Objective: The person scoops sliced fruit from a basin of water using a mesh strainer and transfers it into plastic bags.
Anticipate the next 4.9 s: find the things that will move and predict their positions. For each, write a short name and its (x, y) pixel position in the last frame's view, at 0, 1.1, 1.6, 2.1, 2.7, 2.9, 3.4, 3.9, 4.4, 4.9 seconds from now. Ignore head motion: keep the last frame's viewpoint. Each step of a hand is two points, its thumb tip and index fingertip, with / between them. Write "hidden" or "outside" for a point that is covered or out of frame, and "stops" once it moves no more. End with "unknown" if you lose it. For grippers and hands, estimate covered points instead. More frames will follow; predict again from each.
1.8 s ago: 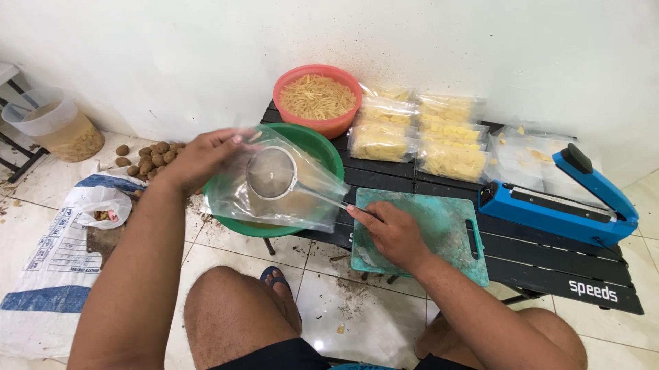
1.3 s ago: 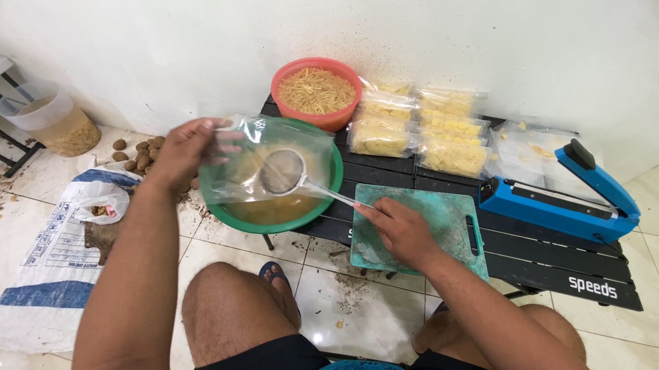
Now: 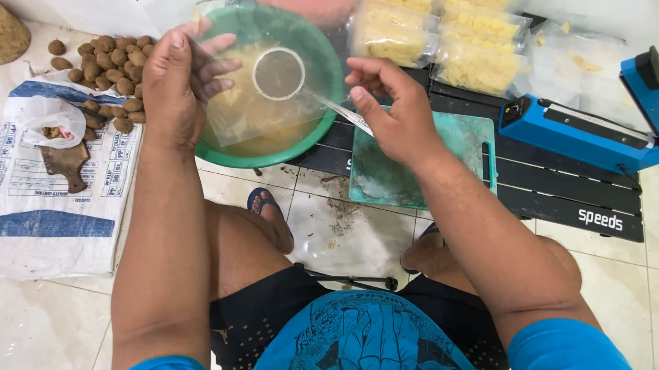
clear empty plastic bag: (257, 87) (266, 88) (282, 112) (337, 214) (375, 259) (407, 272) (386, 304) (371, 306) (338, 291) (371, 292)
left hand: (177, 39)/(202, 25) (139, 61)/(120, 34) (238, 85)/(239, 94) (288, 161)/(286, 176) (337, 252)/(334, 259) (360, 275)/(355, 276) (364, 315)/(357, 321) (352, 307)/(346, 313) (353, 312)/(333, 327) (344, 303)/(336, 312)
right hand: (355, 96)/(351, 65) (327, 25)/(331, 27) (274, 71)/(300, 64) (306, 185)/(333, 179) (405, 210)/(412, 207) (422, 234)/(426, 232) (402, 299)/(403, 299) (381, 281)/(382, 278) (360, 303)/(362, 302) (391, 258)/(393, 259)

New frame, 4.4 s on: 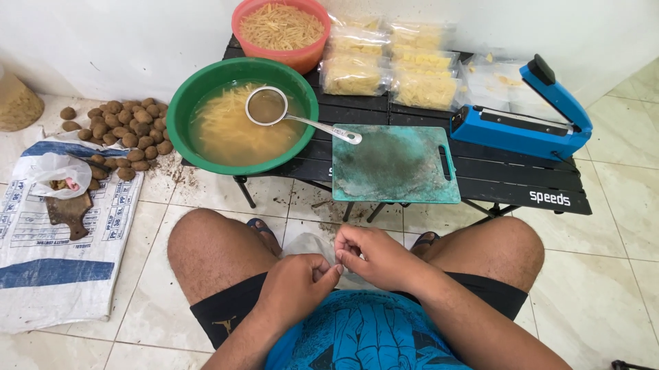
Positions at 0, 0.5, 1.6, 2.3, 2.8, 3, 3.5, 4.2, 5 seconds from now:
clear empty plastic bag: (321, 253) (350, 250) (343, 260) (353, 258) (354, 250) (350, 245) (352, 239) (354, 230) (350, 226)
left hand: (336, 272)/(320, 289) (327, 265)/(322, 275) (299, 244)/(308, 233) (325, 261)/(321, 257) (312, 242)/(307, 239) (310, 236)/(304, 232) (311, 230)/(306, 226) (308, 227)/(305, 208) (315, 221)/(311, 219)
right hand: (341, 258)/(343, 258) (363, 217)/(364, 217) (372, 256)/(366, 240) (381, 244)/(379, 245) (392, 291)/(371, 234) (383, 245)/(384, 240) (398, 225)/(397, 230) (404, 208)/(403, 211) (393, 212)/(394, 210)

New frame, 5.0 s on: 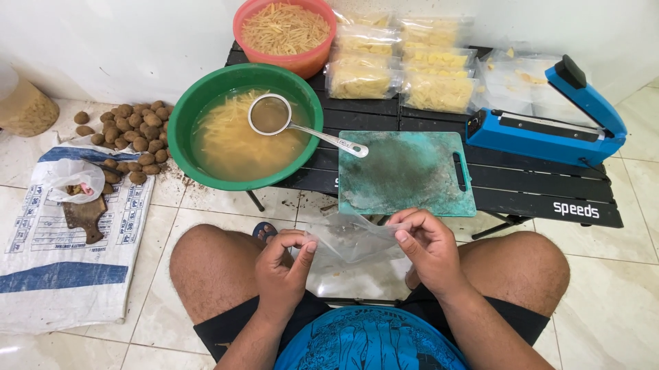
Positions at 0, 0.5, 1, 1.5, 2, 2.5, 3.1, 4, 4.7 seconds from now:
clear empty plastic bag: (352, 252) (349, 252) (350, 246) (355, 247) (353, 247) (354, 259) (341, 255) (345, 258) (338, 233)
left hand: (316, 247)/(311, 244) (311, 241)/(305, 240) (312, 241)/(306, 236) (315, 244)/(310, 236) (307, 239)/(303, 231) (307, 240)/(304, 232) (313, 241)/(311, 233) (319, 246)/(317, 239) (292, 252)/(302, 242)
right hand: (399, 237)/(400, 234) (389, 235)/(392, 232) (387, 236)/(386, 236) (390, 236)/(392, 240) (392, 242)/(389, 225) (393, 235)/(396, 224) (366, 248)/(364, 239) (371, 268)/(361, 236) (379, 234)/(377, 236)

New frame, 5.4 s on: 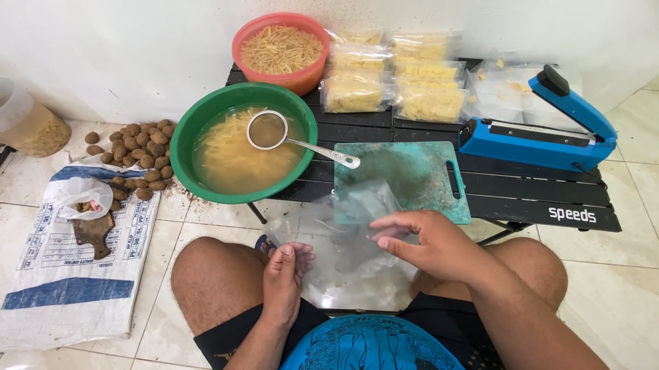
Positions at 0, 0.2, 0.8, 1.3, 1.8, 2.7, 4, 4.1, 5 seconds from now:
clear empty plastic bag: (340, 238) (335, 239) (338, 241) (340, 238) (326, 265) (310, 249) (282, 221) (282, 220) (285, 217)
metal mesh strainer: (284, 139) (284, 139) (284, 139) (284, 139) (284, 139) (284, 139) (276, 107) (279, 109) (258, 167)
left hand: (288, 249)/(303, 246) (284, 247)/(301, 245) (280, 245)/(298, 244) (274, 245)/(286, 226) (324, 263)/(322, 222) (288, 239)/(300, 228) (258, 195)/(276, 197) (259, 196)/(277, 197) (261, 196)/(283, 196)
right hand: (382, 248)/(372, 229) (385, 241)/(379, 231) (379, 252)/(357, 228) (382, 250)/(378, 258) (354, 278)/(349, 268) (332, 219)/(320, 205) (323, 128)/(311, 114) (329, 127)/(314, 119) (318, 155)/(304, 155)

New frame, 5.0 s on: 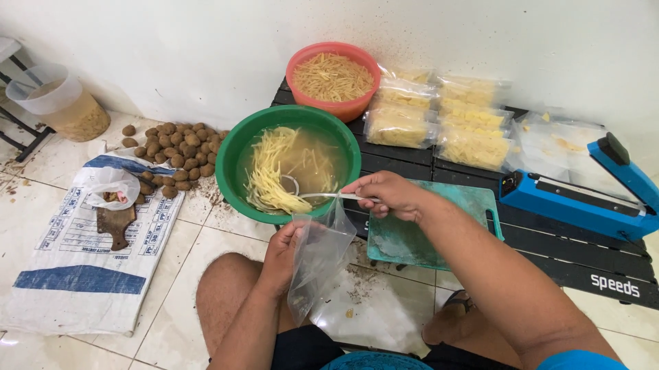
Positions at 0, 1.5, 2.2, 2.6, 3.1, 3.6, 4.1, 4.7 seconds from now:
metal mesh strainer: (299, 195) (328, 170) (333, 153) (328, 165) (328, 156) (331, 164) stops
scoop of yellow fruit strips: (270, 180) (308, 157) (310, 152) (304, 160) (307, 128) (317, 152) (306, 160) (309, 160)
right hand: (361, 194)/(345, 190) (383, 191)/(369, 184) (386, 191)/(374, 181) (386, 192)/(372, 185) (388, 185)/(375, 178) (386, 193)/(372, 183) stops

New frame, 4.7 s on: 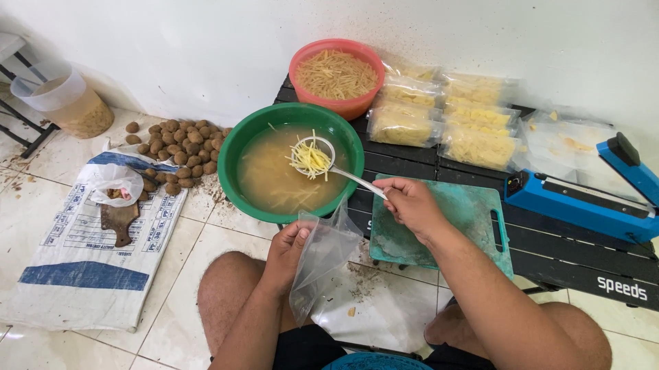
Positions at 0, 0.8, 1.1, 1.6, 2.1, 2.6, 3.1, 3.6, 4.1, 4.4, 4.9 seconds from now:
metal mesh strainer: (331, 166) (342, 153) (338, 158) (339, 159) (337, 166) (336, 166) (337, 166) (341, 162) (337, 167) (341, 163) (346, 165)
scoop of yellow fruit strips: (310, 158) (325, 136) (321, 142) (319, 145) (318, 154) (319, 150) (321, 150) (323, 145) (319, 152) (321, 149) (328, 150)
right hand: (388, 191)/(375, 183) (400, 191)/(387, 181) (400, 192)/(388, 182) (397, 195)/(384, 186) (394, 197)/(381, 189) (394, 203)/(381, 193) (399, 202)/(385, 192) (398, 204)/(385, 193) (399, 203)/(386, 194) (402, 203)/(389, 193) (406, 204)/(393, 195)

